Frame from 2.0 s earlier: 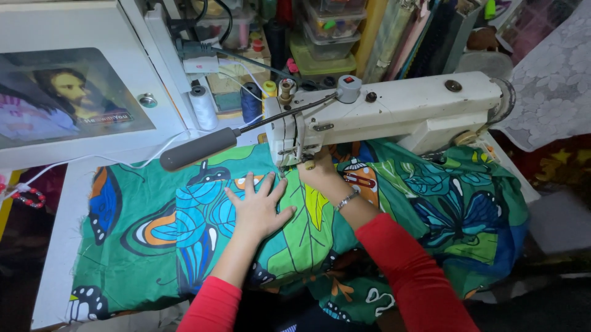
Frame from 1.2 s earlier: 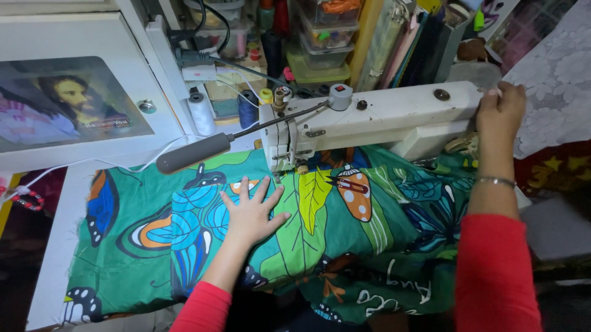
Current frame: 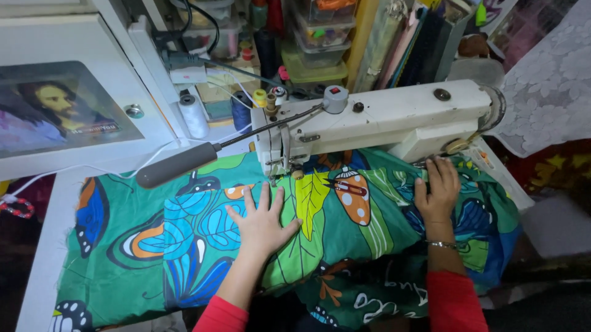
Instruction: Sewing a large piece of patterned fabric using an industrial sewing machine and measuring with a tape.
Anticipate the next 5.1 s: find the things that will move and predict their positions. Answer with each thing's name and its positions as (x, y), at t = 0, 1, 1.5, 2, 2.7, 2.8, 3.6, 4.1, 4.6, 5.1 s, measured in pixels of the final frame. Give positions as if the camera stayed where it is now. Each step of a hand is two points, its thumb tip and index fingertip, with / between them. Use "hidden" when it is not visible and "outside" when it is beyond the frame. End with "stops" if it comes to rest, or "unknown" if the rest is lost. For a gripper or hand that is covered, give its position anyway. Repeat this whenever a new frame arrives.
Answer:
green butterfly-print fabric: (288, 232) (290, 233) (290, 234) (290, 235) (291, 234) (290, 235) (293, 234) (292, 239) (287, 245) (292, 265)
metal reverse-stitch lever: (427, 162) (432, 161) (432, 171) (431, 173) (431, 172) (430, 171) (432, 165) stops
left hand: (298, 222)/(281, 191) (299, 220)/(283, 189) (296, 217)/(281, 188) (296, 220)/(281, 190) (297, 222)/(283, 192) (297, 222)/(283, 192) (299, 221)/(285, 192) (269, 230)/(256, 205) (218, 264)/(191, 237) outside
right hand: (418, 178)/(427, 160) (420, 175)/(426, 162) (422, 175)/(422, 180) (425, 177)/(421, 183) (425, 176)/(419, 182) (425, 176)/(419, 182) (429, 178)/(423, 167) (378, 275)/(375, 256) (370, 320)/(361, 319) (347, 322)/(339, 307)

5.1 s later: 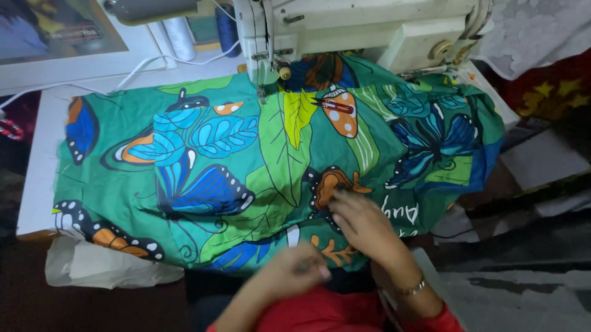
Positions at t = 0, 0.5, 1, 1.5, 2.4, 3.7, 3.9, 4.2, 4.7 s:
left hand: (319, 266)/(314, 256) (191, 162)/(169, 146) (205, 138)/(188, 121) (129, 163)/(107, 149) (192, 188)/(180, 180) (81, 244)/(61, 235) (83, 239)/(79, 234) (47, 239)/(41, 249) (128, 187)/(103, 174)
right hand: (336, 216)/(328, 207) (250, 164)/(248, 139) (273, 147)/(276, 124) (328, 142)/(335, 124) (227, 190)/(218, 165) (262, 241)/(256, 234) (274, 282)/(267, 284) (270, 282)/(265, 287) (366, 147)/(378, 131)

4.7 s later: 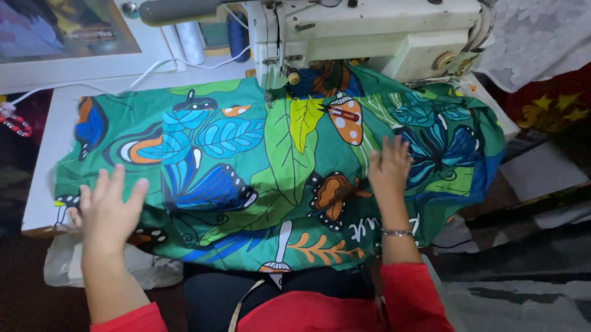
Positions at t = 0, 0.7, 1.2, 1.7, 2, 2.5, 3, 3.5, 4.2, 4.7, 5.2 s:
green butterfly-print fabric: (286, 171) (280, 153) (279, 153) (277, 153) (280, 153) (280, 148) (279, 148) (275, 143) stops
left hand: (139, 182)/(114, 169) (163, 137)/(131, 128) (187, 161)/(177, 142) (184, 157)/(171, 140) (186, 165)/(174, 146) (189, 154)/(179, 141) (199, 164)/(183, 142) (202, 162)/(186, 137) (181, 178)/(181, 159) (174, 207)/(171, 191) (171, 161)/(171, 147)
right hand: (372, 151)/(384, 136) (342, 111)/(363, 100) (246, 150)/(257, 122) (317, 154)/(323, 133) (353, 137)/(366, 121) (351, 122)/(361, 107) (284, 156)/(289, 134) (299, 177)/(281, 165) (288, 183)/(283, 171) (289, 184)/(285, 173) (289, 161)/(289, 160)

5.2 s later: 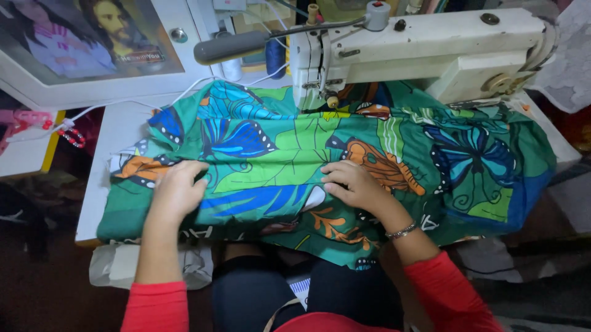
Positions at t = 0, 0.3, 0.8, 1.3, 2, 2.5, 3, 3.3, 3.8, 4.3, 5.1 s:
green butterfly-print fabric: (312, 161) (310, 161) (310, 164) (309, 163) (307, 164) (311, 165) (312, 168) (313, 167) (316, 169) (315, 171) (311, 178)
left hand: (208, 178)/(208, 163) (217, 186)/(214, 167) (210, 188)/(206, 167) (235, 169)/(225, 148) (262, 173)/(251, 150) (259, 188)/(263, 164) (317, 202)/(318, 200) (317, 202)/(317, 202) (324, 202)/(319, 200) (313, 201)/(314, 199) (313, 207)/(313, 206)
right hand: (324, 185)/(324, 183) (275, 175)/(274, 168) (281, 217)/(295, 179) (348, 149)/(347, 136) (311, 161)/(315, 137) (333, 182)/(331, 161) (369, 208)/(370, 208) (386, 193)/(381, 207) (387, 164)/(383, 173) (343, 193)/(332, 188) (381, 189)/(378, 187)

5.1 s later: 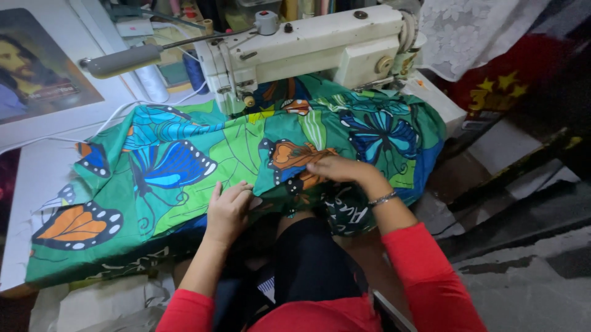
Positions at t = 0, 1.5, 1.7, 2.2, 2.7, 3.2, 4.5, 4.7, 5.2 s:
green butterfly-print fabric: (245, 171) (248, 170) (248, 167) (250, 167) (246, 165) (243, 154) (246, 163) (246, 168) (264, 201)
left hand: (254, 198)/(253, 197) (253, 195)/(255, 193) (255, 195)/(255, 192) (208, 189)/(196, 173) (159, 199)/(144, 185) (162, 173)/(150, 159) (152, 243)/(145, 225) (139, 252)/(144, 243) (149, 321)/(155, 318)
right hand: (304, 165)/(307, 168) (301, 158)/(317, 159) (298, 190)/(300, 176) (261, 204)/(255, 191) (266, 206)/(263, 193) (248, 159)/(247, 141) (262, 191)/(255, 189) (264, 201)/(259, 199) (288, 246)/(283, 245)

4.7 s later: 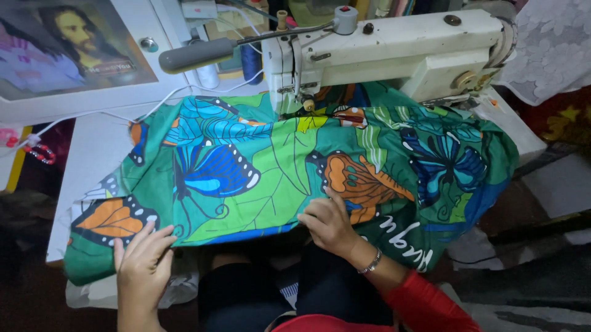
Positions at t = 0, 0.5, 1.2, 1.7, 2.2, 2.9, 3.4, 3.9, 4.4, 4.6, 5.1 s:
green butterfly-print fabric: (291, 180) (306, 219) (307, 216) (306, 212) (306, 211) (304, 213) (303, 207) (301, 204) (299, 205) (299, 204) (293, 194)
left hand: (172, 251)/(178, 243) (174, 324)/(180, 321) (197, 190)/(186, 165) (203, 177)/(191, 151) (284, 159)/(269, 134) (225, 149)/(200, 129) (188, 168)/(181, 146) (181, 173)/(180, 154) (183, 172)/(179, 155) (188, 160)/(182, 145) (193, 168)/(184, 148)
right hand: (307, 220)/(301, 217) (329, 278)/(324, 276) (334, 278)/(328, 278) (333, 279)/(325, 277) (329, 277)/(321, 275) (323, 274)/(319, 275) (318, 267)/(316, 270) (174, 173)/(187, 150) (288, 167)/(297, 145) (275, 164)/(284, 140) (282, 179)/(289, 152)

